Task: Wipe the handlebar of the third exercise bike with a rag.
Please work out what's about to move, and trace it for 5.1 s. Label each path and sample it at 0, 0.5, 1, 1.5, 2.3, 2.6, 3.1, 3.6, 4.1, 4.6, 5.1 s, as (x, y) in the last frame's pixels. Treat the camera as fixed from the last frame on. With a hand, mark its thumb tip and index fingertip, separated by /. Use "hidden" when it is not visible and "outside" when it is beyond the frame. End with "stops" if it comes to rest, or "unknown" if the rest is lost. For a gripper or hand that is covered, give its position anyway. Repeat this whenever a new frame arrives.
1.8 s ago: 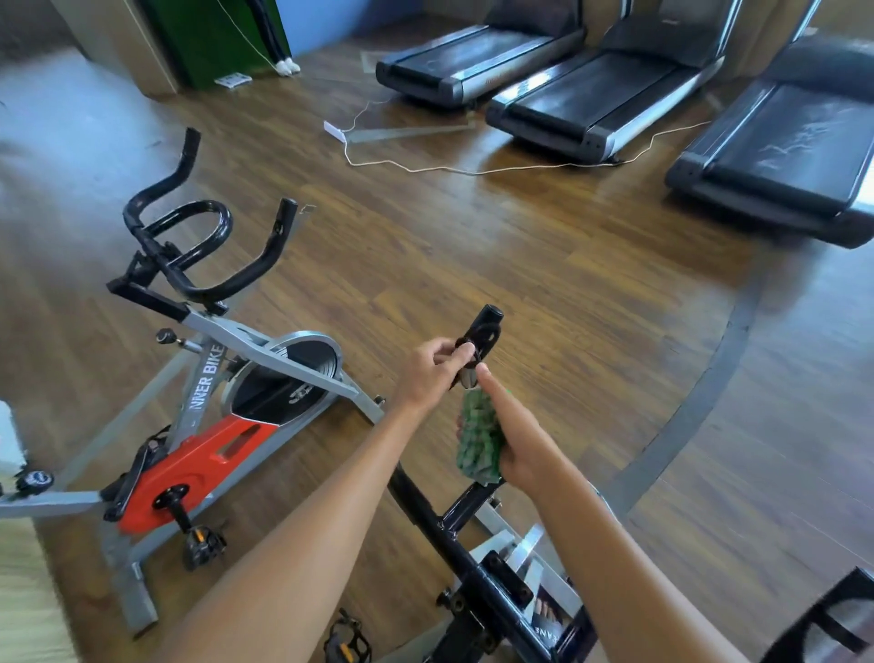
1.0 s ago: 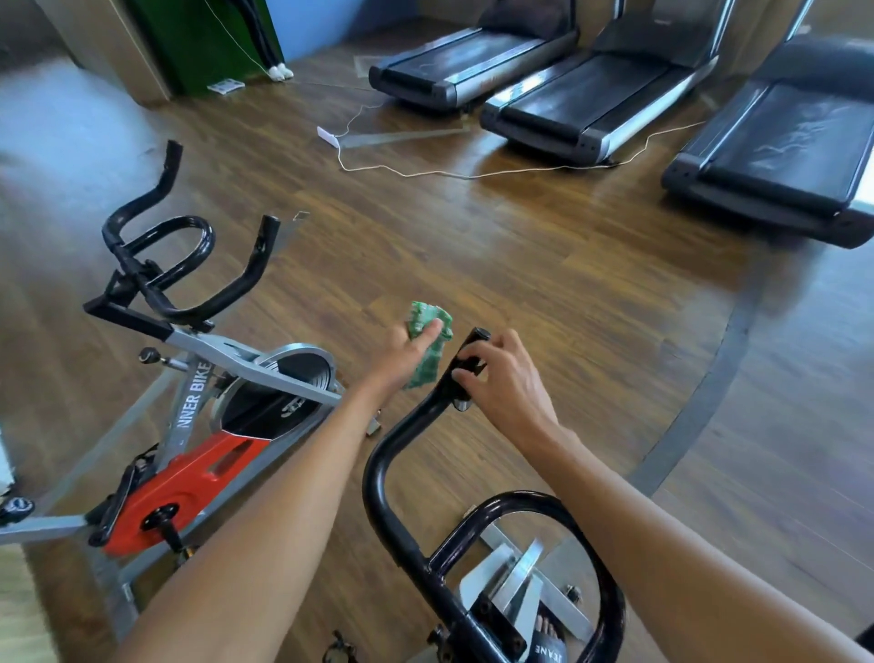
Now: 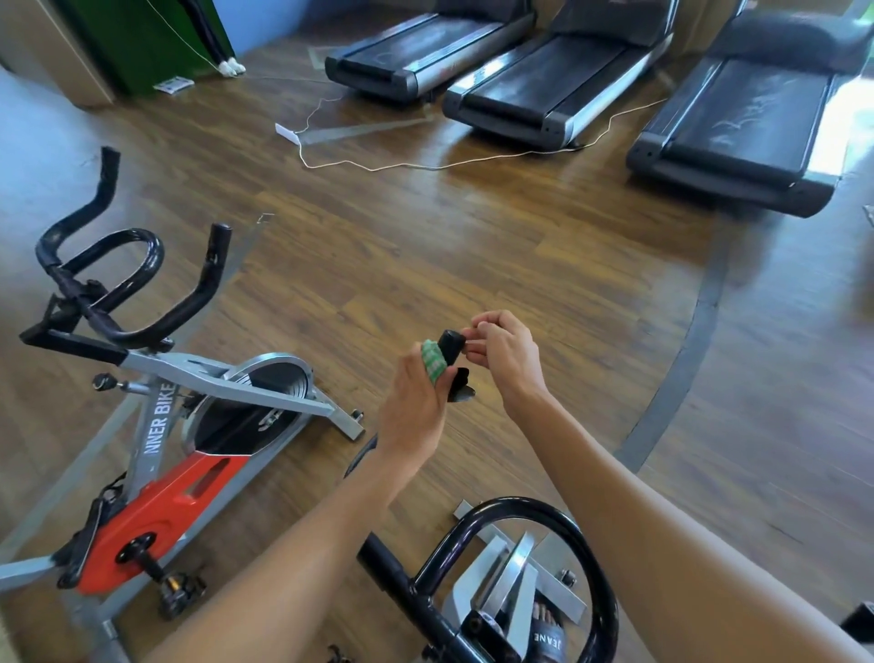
green checkered rag: (433, 361) (461, 327) (437, 342) (403, 399) (413, 607) (386, 587) (403, 532) (435, 495) (512, 515) (591, 535) (629, 626)
left hand: (454, 366)/(424, 340) (458, 294)/(467, 338) (439, 321)/(449, 360) (423, 391)/(412, 406) (360, 551)/(401, 585) (344, 529)/(372, 552) (424, 535)/(389, 543) (459, 492)/(449, 511) (586, 481)/(547, 501) (660, 652)/(622, 629) (648, 660)/(626, 613)
right hand: (491, 331)/(474, 323) (484, 333)/(479, 322) (487, 338)/(474, 329) (453, 337)/(446, 334) (456, 349)/(449, 333) (500, 451)/(506, 472) (505, 463)/(522, 514) (533, 454)/(528, 469) (805, 521)/(799, 552) (838, 543)/(823, 592) (848, 544)/(836, 601)

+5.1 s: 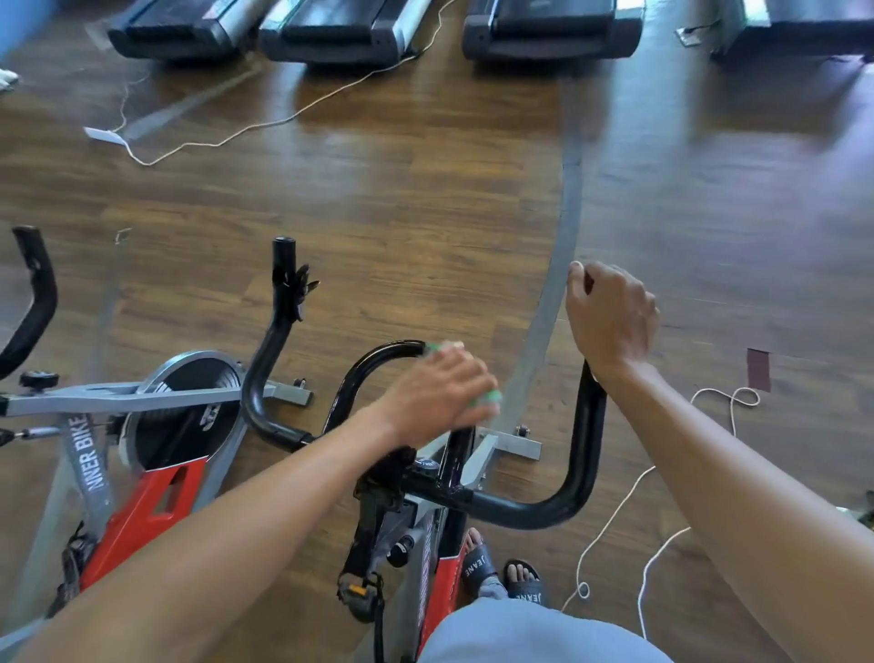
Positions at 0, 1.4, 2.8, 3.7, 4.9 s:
green checkered rag: (483, 395) (377, 360) (483, 417) (374, 474) (539, 504)
left hand: (496, 407)/(484, 390) (408, 341)/(390, 381) (458, 375)/(480, 369) (317, 393)/(326, 416) (442, 375)/(441, 361)
right hand: (586, 264)/(589, 305) (584, 267)/(589, 304) (466, 397)/(441, 375) (382, 483)/(373, 446) (557, 506)/(528, 473)

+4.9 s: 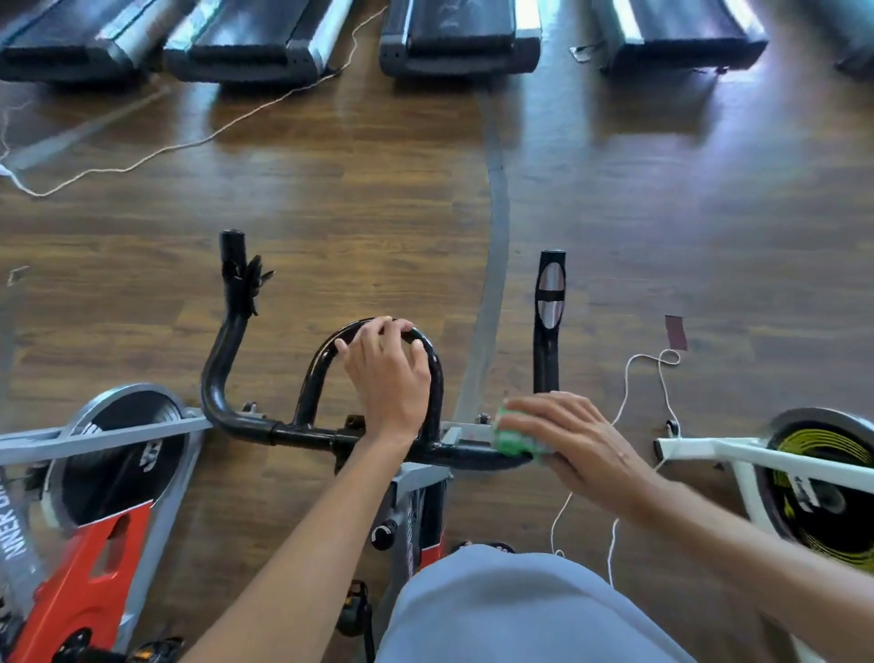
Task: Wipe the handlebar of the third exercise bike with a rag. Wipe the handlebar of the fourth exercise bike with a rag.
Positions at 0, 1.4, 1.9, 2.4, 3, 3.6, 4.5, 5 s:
green checkered rag: (515, 439) (566, 314) (504, 301) (535, 326) (537, 418) (515, 400) (608, 23) outside
left hand: (411, 342)/(408, 329) (526, 311)/(487, 280) (501, 266)/(523, 281) (551, 303)/(552, 330) (563, 413)/(522, 430) (549, 368)/(523, 407) outside outside
right hand: (531, 437)/(502, 413) (550, 299)/(581, 287) (571, 294)/(564, 296) (577, 271)/(562, 259) (566, 268)/(561, 258) (565, 294)/(564, 269) (622, 45)/(636, 46) outside

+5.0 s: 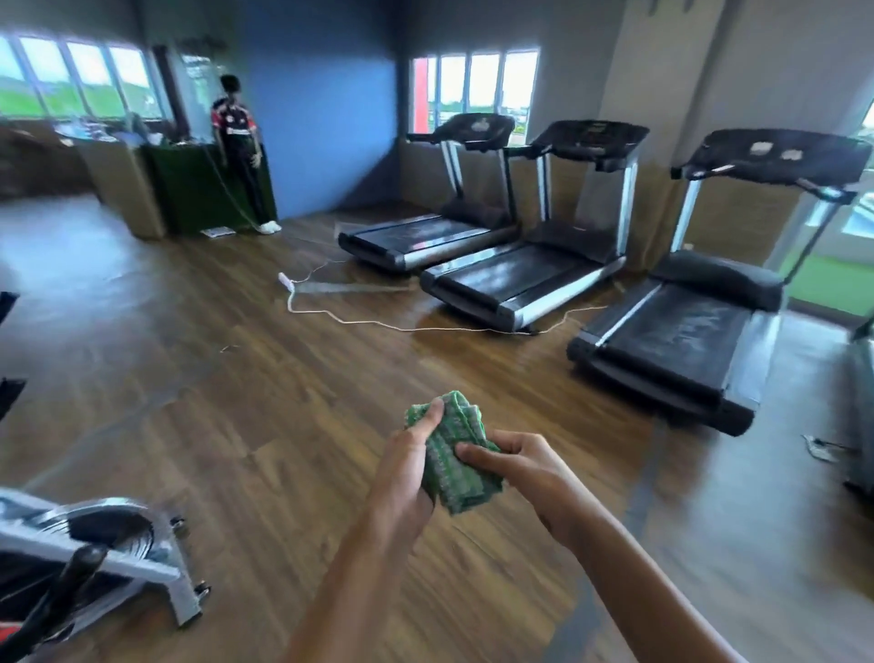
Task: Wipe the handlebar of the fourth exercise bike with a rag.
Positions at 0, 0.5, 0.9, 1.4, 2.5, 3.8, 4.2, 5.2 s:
green checkered rag: (456, 452) (348, 376) (294, 340) (149, 339) outside outside outside (15, 364)
left hand: (447, 402)/(470, 418) (349, 348)/(367, 354) (280, 322)/(305, 321) (129, 323)/(142, 329) outside outside/(6, 379) outside/(24, 388) outside/(3, 393)
right hand: (459, 451)/(451, 451) (355, 381)/(345, 382) (304, 334)/(294, 346) (137, 327)/(122, 342) outside outside/(34, 390) outside (11, 345)/(22, 367)

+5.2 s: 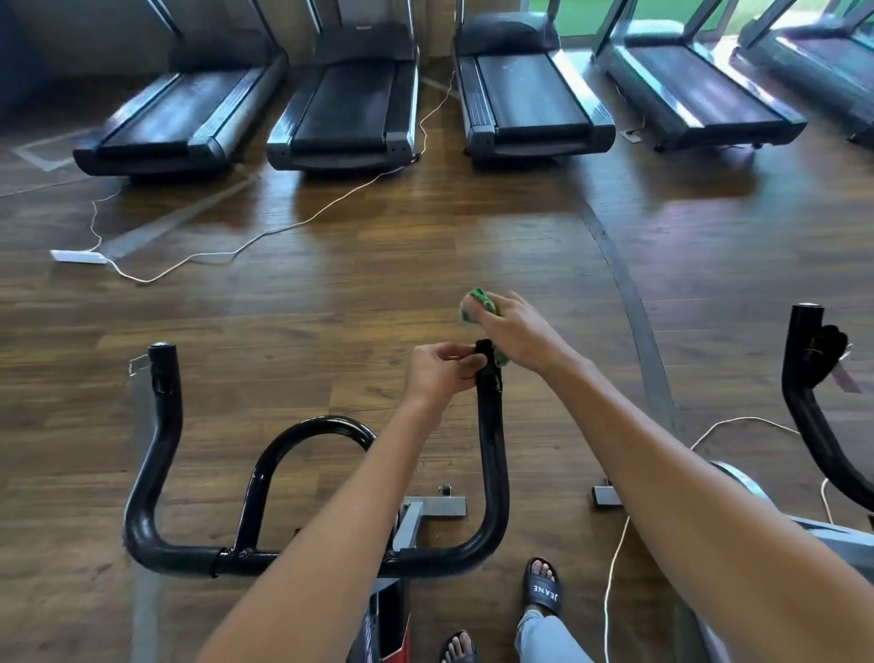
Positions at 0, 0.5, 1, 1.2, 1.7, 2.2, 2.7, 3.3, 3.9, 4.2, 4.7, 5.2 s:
green checkered rag: (485, 312) (514, 358) (509, 390) (518, 486) (440, 580) (499, 538) (533, 422) (437, 376) (480, 421) (506, 445) (445, 561) (451, 451)
left hand: (481, 362)/(482, 355) (484, 361)/(482, 355) (483, 363)/(481, 359) (481, 364)/(479, 358) (483, 363)/(480, 358) (482, 362)/(480, 358) (469, 353)/(472, 354) (424, 329)/(445, 349) (476, 347)/(520, 374) (504, 391)/(523, 426) (481, 552)/(467, 585) (438, 404)/(468, 439)
right hand: (463, 297)/(461, 324) (517, 320)/(495, 332) (495, 372)/(491, 382) (505, 477)/(505, 475) (486, 522)/(462, 538) (519, 425)/(502, 447) (517, 429)/(531, 410) (495, 353)/(494, 331) (490, 348)/(484, 337) (486, 346)/(485, 331) (488, 348)/(488, 329) (491, 352)/(481, 333)

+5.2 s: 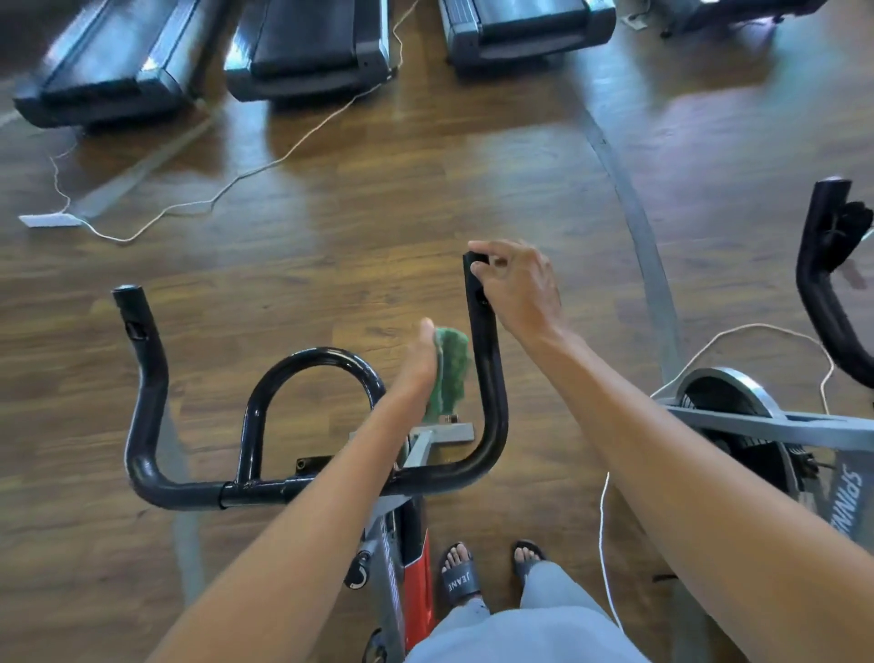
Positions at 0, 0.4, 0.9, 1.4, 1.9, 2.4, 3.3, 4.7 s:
green checkered rag: (447, 370) (478, 224) (469, 239) (475, 362) (442, 451) (472, 424) (330, 447) (252, 497)
left hand: (428, 324)/(463, 357) (452, 213)/(488, 228) (460, 234)/(469, 246) (489, 340)/(487, 374) (502, 442)/(465, 452) (495, 410)/(470, 431) (147, 432)/(155, 432) (152, 427)/(125, 422)
right hand: (479, 261)/(468, 242) (487, 256)/(482, 242) (482, 259)/(483, 254) (483, 260)/(487, 255) (482, 260)/(481, 252) (486, 260)/(481, 247) (331, 463)/(307, 421) (264, 512)/(239, 481)

